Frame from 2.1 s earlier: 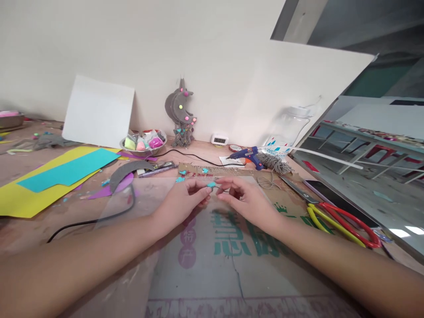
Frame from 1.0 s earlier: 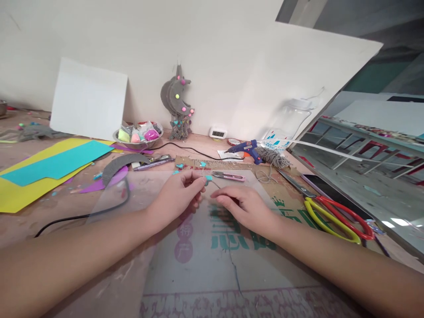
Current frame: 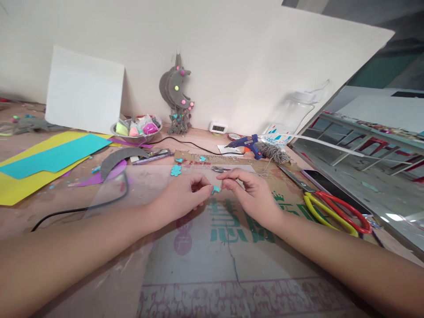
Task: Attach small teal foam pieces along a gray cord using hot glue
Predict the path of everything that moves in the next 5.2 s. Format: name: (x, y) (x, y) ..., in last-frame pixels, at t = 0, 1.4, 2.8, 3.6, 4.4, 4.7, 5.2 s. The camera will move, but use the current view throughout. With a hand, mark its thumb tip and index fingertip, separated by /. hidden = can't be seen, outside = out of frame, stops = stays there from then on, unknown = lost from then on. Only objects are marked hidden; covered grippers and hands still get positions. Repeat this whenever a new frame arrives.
teal foam piece on gray cord: (217, 188) (214, 184) (212, 178) (213, 180) (216, 187) stops
left hand: (212, 189)/(206, 197) (213, 185)/(206, 195) (213, 182)/(205, 191) (216, 186)/(208, 197) (213, 179)/(212, 188) (212, 180)/(209, 190) (210, 174)/(212, 182)
right hand: (226, 179)/(221, 182) (217, 183)/(217, 188) (223, 177)/(223, 185) (219, 182)/(217, 185) (222, 184)/(221, 190) (220, 185)/(221, 191) (221, 181)/(222, 187)

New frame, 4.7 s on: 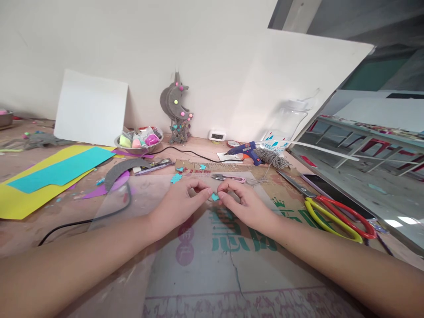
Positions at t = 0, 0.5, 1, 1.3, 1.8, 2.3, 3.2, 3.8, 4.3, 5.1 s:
left hand: (212, 189)/(210, 198) (209, 183)/(212, 190) (213, 191)/(212, 200) (209, 185)/(214, 195) (215, 188)/(217, 194) (217, 204)/(213, 211) (214, 195)/(211, 200) (214, 198)/(211, 203) (215, 198)/(211, 204) (212, 195)/(210, 200)

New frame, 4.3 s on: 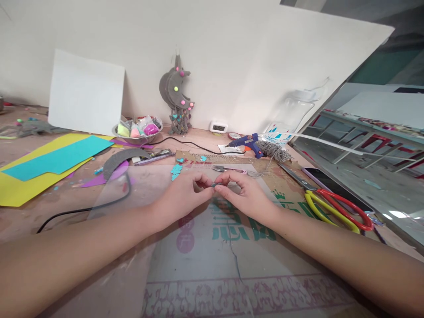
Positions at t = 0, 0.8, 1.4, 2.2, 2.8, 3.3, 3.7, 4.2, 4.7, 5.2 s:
pink thread snips: (229, 170) (229, 170) (229, 170) (229, 170) (229, 167) (229, 169) (226, 176) (221, 180) (221, 182) (227, 173)
left hand: (217, 189)/(212, 195) (214, 186)/(211, 191) (215, 181)/(215, 185) (211, 179)/(208, 185) (215, 185)/(211, 189) (211, 181)/(209, 186) (210, 182)/(209, 186) (210, 185)/(210, 190) stops
right hand: (217, 186)/(216, 186) (219, 183)/(218, 185) (220, 183)/(219, 186) (239, 159)/(234, 158) (235, 169)/(231, 169) (235, 175)/(223, 160) (231, 179)/(222, 173) (228, 182)/(218, 176) (227, 183)/(218, 178) (232, 176)/(222, 169)

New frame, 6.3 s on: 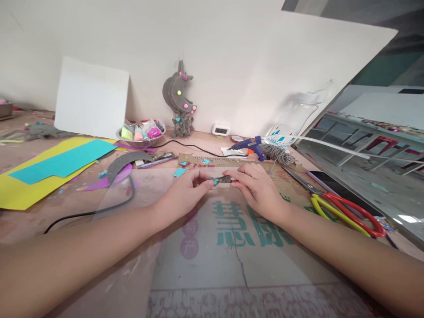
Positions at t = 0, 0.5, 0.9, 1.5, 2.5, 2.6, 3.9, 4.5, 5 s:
teal foam piece on gray cord: (215, 182) (216, 181) (216, 179) (218, 182) (217, 182) (216, 181) (223, 188) (223, 186) (222, 195)
pink thread snips: (227, 179) (231, 175) (230, 177) (231, 179) (235, 173) (234, 178) (226, 167) (220, 173) (220, 173)
left hand: (214, 181)/(211, 186) (215, 180)/(212, 185) (211, 180)/(211, 183) (217, 181)/(215, 188) (218, 180)/(213, 187) (218, 179)/(214, 186) (222, 188)/(220, 191) (223, 195)/(222, 192) (223, 190)/(220, 198)
right hand: (234, 183)/(224, 174) (237, 179)/(226, 172) (236, 181)/(226, 172) (235, 183)/(223, 175) (239, 177)/(228, 167) (237, 181)/(226, 172) (235, 175)/(227, 157) (229, 185)/(226, 188) (227, 192)/(226, 194)

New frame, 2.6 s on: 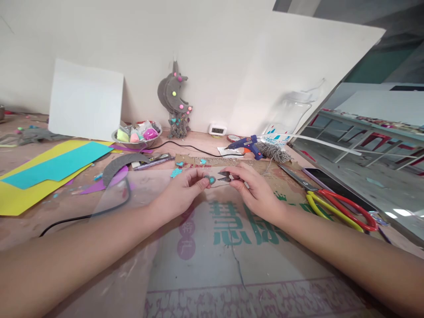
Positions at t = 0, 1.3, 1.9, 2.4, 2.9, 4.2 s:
teal foam piece on gray cord: (212, 180) (218, 187) (219, 185) (218, 195) (219, 191) (211, 179)
pink thread snips: (229, 177) (222, 166) (216, 173) stops
blue hot glue gun: (246, 143) (246, 143) (246, 143) (246, 143) (246, 143) (265, 142)
left hand: (213, 178)/(210, 185) (218, 187)/(216, 190) (219, 194)/(218, 191) (219, 189)/(216, 197) (218, 186)/(214, 194) (210, 175)/(205, 184)
right hand: (232, 180)/(222, 172) (231, 174)/(222, 156) (224, 184)/(222, 187) (223, 191)/(223, 193) (232, 173)/(232, 177) (252, 149)/(250, 155)

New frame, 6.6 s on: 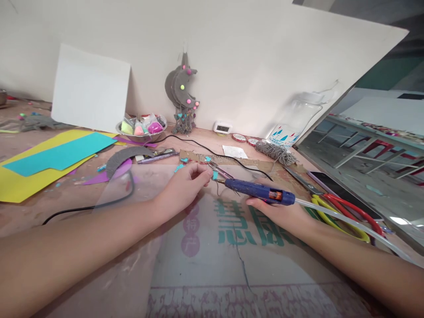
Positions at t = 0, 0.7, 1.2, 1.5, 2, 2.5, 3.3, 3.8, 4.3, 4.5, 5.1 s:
blue hot glue gun: (260, 191) (261, 190) (261, 190) (261, 190) (262, 189) (262, 188) (263, 181) (265, 140) (254, 142) stops
right hand: (245, 198)/(254, 201) (245, 196)/(255, 200) (246, 196)/(256, 200) (246, 195)/(256, 199) (247, 194)/(256, 198) (247, 194)/(256, 197) (252, 186)/(254, 192) (259, 147)/(261, 152) (247, 147)/(250, 151) (250, 148)/(252, 150) (258, 159)/(259, 154)

